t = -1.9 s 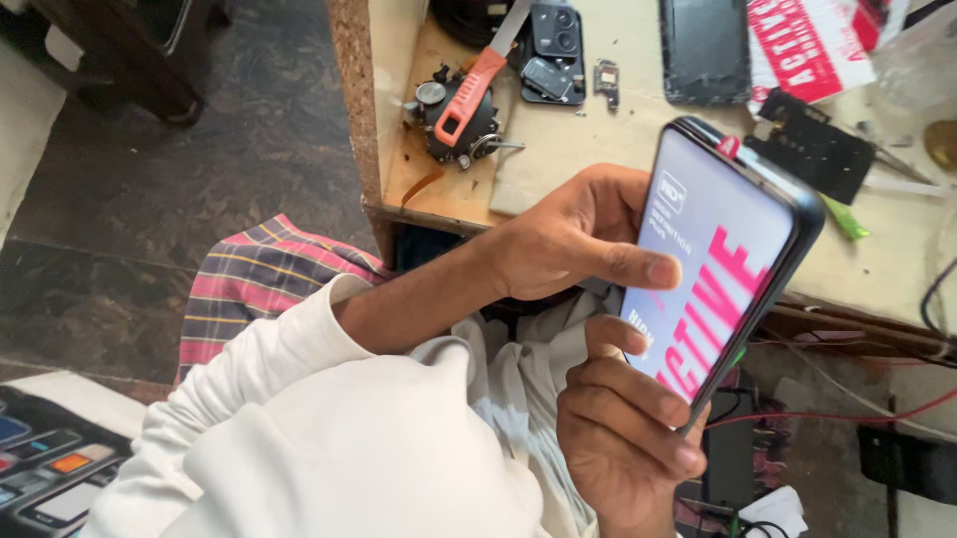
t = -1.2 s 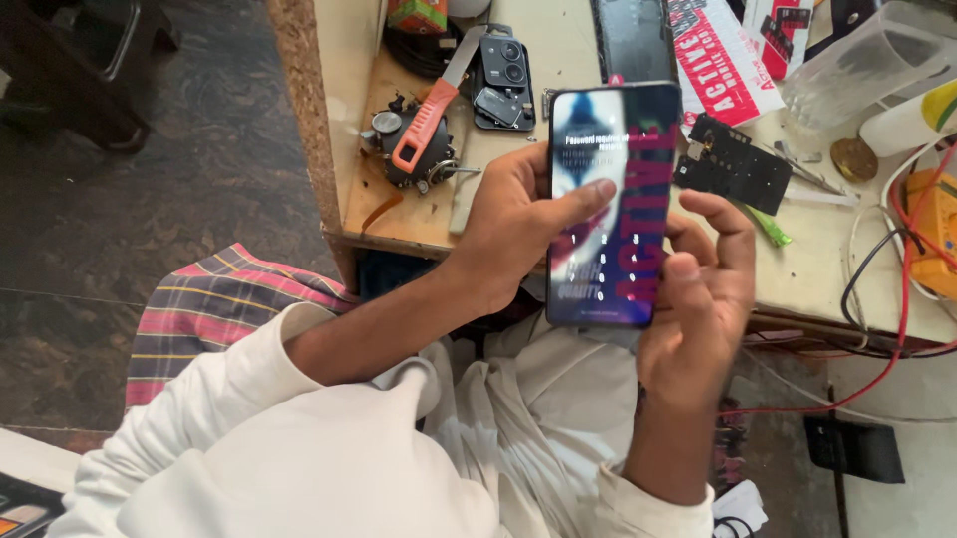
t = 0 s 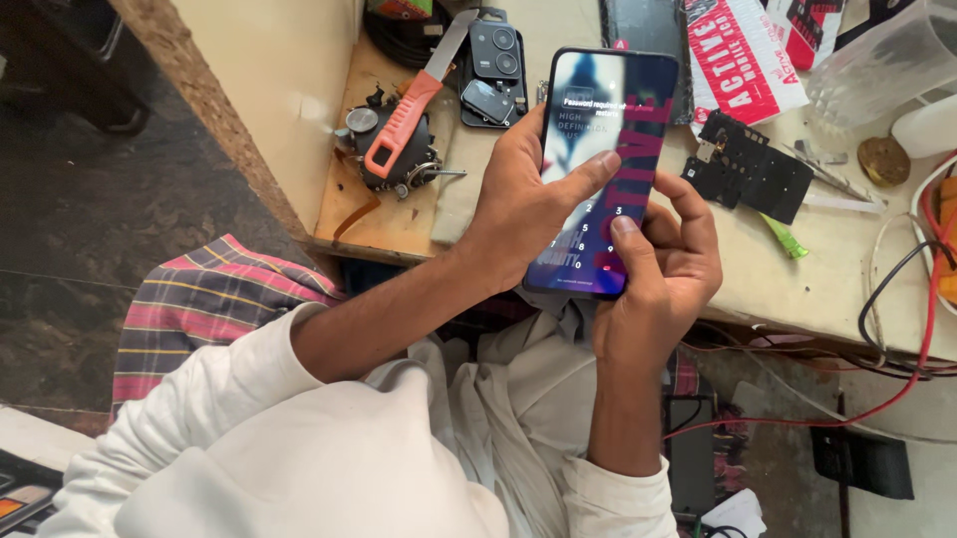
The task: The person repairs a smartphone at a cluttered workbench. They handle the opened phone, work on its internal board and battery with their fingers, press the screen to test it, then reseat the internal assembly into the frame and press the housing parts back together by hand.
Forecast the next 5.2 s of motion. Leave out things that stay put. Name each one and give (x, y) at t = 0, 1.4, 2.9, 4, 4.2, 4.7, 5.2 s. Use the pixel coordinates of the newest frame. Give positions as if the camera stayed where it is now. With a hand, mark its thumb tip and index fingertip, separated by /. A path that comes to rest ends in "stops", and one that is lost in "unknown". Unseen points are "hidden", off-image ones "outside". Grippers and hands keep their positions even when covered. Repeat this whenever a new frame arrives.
left hand: (615, 159)/(610, 126) (611, 157)/(612, 124) (582, 101)/(611, 118) (556, 93)/(611, 112) (556, 93)/(611, 110) (555, 92)/(631, 117) (624, 148)/(619, 124)
right hand: (618, 224)/(657, 175) (620, 222)/(665, 176) (623, 219)/(663, 173) (733, 219)/(667, 176) (732, 215)/(665, 180) (739, 222)/(674, 182) (718, 217)/(666, 189)

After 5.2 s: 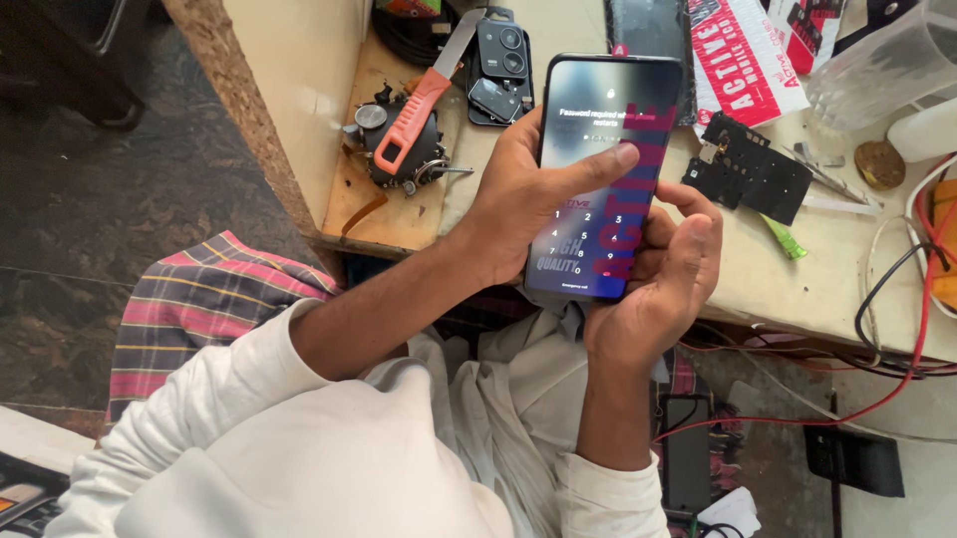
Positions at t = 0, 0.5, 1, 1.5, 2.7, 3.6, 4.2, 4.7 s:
opened black smartphone: (604, 176) (605, 182) (605, 183) (606, 183) (609, 180) (655, 213) (648, 233) (649, 234)
left hand: (622, 154)/(616, 130) (628, 171)/(620, 145) (630, 173)/(623, 144) (629, 174)/(621, 148) (626, 167)/(621, 137) (588, 281)/(614, 99) (579, 287)/(600, 164) (583, 292)/(591, 189)
right hand: (713, 223)/(663, 194) (723, 233)/(660, 208) (723, 234)/(657, 210) (724, 247)/(662, 209) (715, 223)/(666, 186) (655, 269)/(674, 179) (722, 214)/(760, 136) (738, 214)/(760, 150)

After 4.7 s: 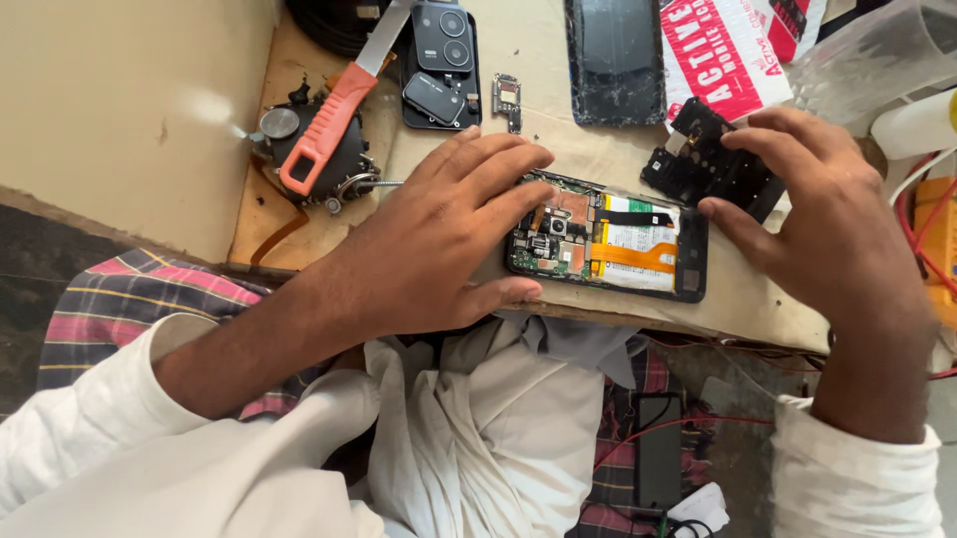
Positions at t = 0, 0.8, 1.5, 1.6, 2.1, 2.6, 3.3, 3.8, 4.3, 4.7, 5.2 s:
black motherboard cover plate: (713, 164) (713, 164) (713, 164) (713, 164) (712, 168) (732, 171) (580, 237) (566, 229) stops
left hand: (537, 299)/(544, 185) (539, 298)/(527, 206) (528, 297)/(521, 194) (528, 297)/(518, 199) (534, 294)/(538, 197) (533, 295)/(526, 180) (532, 296)/(532, 219) (515, 300)/(534, 209) (514, 293)/(516, 263) (516, 295)/(527, 264) (524, 311)/(547, 256)
right hand: (707, 209)/(730, 138) (569, 251)/(572, 214) (626, 217)/(629, 191) (671, 203)/(688, 168) (732, 221)/(740, 148) (724, 211)/(750, 146) (604, 290)/(613, 220) (568, 291)/(558, 235) (558, 287)/(551, 239) (568, 300)/(554, 254) (572, 300)/(585, 250)

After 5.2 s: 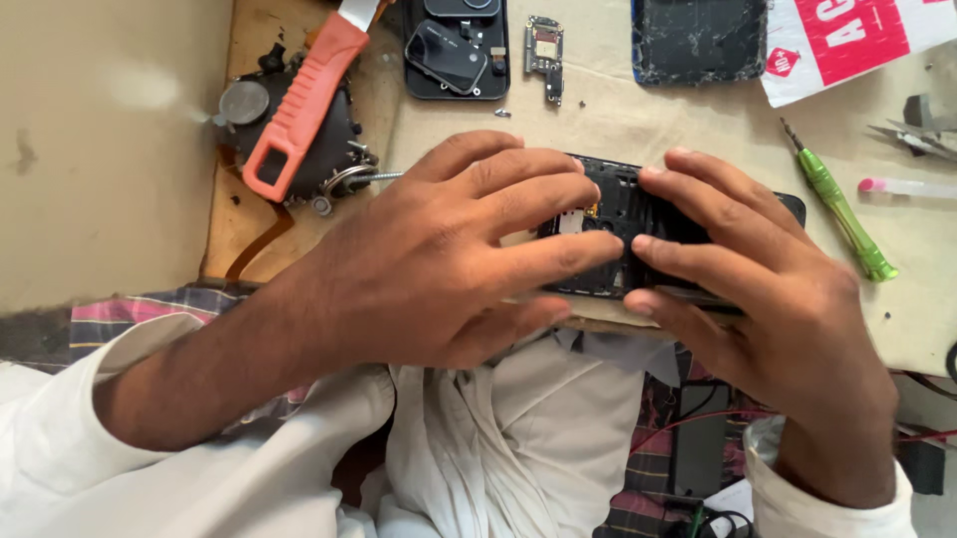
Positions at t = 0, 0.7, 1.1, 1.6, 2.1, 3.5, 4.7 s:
opened black smartphone: (667, 235) (673, 245) (677, 245) (681, 246) (684, 244) (686, 238) (693, 247)
black motherboard cover plate: (631, 232) (648, 222) (654, 229) (658, 227) (658, 227) (670, 221) (665, 218)
left hand: (563, 317)/(595, 252) (576, 320)/(595, 261) (568, 313)/(598, 265) (546, 308)/(574, 263) (547, 342)/(601, 263) (564, 330)/(589, 226) (559, 316)/(604, 268)
right hand: (621, 300)/(643, 240) (620, 330)/(637, 276) (603, 360)/(631, 281) (608, 357)/(624, 272) (598, 365)/(627, 276) (623, 316)/(671, 227) (625, 326)/(645, 261)

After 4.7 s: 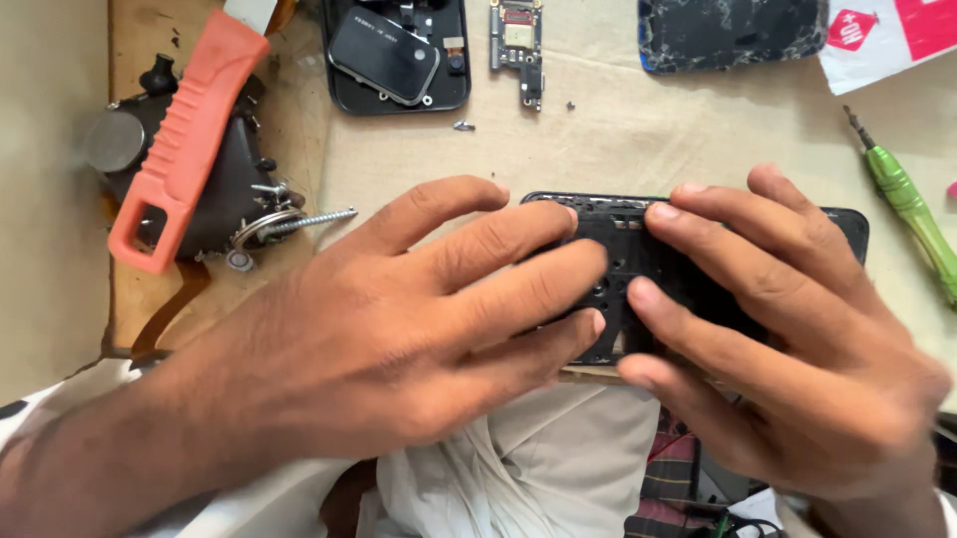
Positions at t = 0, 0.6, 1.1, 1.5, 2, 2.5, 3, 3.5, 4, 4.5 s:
black motherboard cover plate: (636, 282) (643, 285) (643, 285) (644, 283) (647, 279) (648, 276) (648, 278) (646, 275) (640, 272) (648, 264)
left hand: (529, 367)/(579, 314) (543, 399)/(580, 282) (562, 376)/(556, 286) (564, 398)/(571, 310) (541, 377)/(594, 195) (531, 362)/(566, 249) (544, 346)/(604, 286) (553, 368)/(603, 299) (534, 364)/(586, 184) (543, 351)/(557, 234)
right hand: (611, 367)/(633, 295) (632, 378)/(681, 290) (636, 370)/(645, 308) (636, 372)/(652, 315) (635, 369)/(685, 256) (620, 357)/(667, 251) (631, 363)/(654, 297) (628, 372)/(651, 294) (616, 366)/(636, 252) (620, 344)/(632, 250)

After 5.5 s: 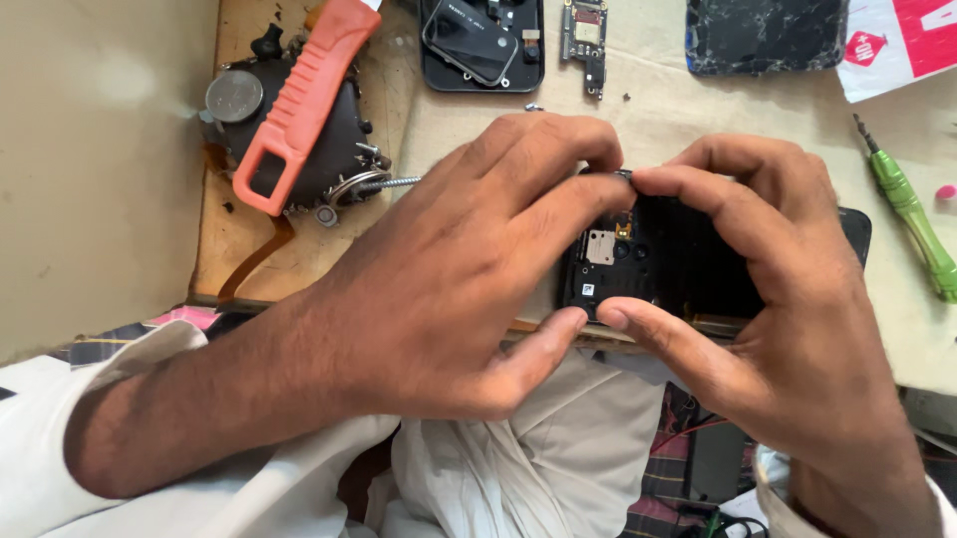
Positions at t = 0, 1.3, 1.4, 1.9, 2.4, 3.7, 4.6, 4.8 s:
opened black smartphone: (712, 257) (718, 260) (718, 260) (721, 270) (720, 279) (728, 281) (730, 285) (728, 289)
black motherboard cover plate: (667, 253) (673, 259) (673, 259) (675, 267) (674, 284) stops
left hand: (572, 322)/(613, 199) (570, 329)/(604, 240) (572, 332)/(615, 247) (569, 351)/(606, 305) (578, 341)/(649, 302) (592, 368)/(668, 237) (578, 361)/(637, 279) (592, 373)/(647, 285)
right hand: (604, 320)/(650, 184) (616, 327)/(671, 229) (620, 331)/(672, 230) (678, 316)/(693, 268) (667, 338)/(687, 302) (652, 372)/(705, 292) (640, 357)/(679, 297) (651, 361)/(683, 293)

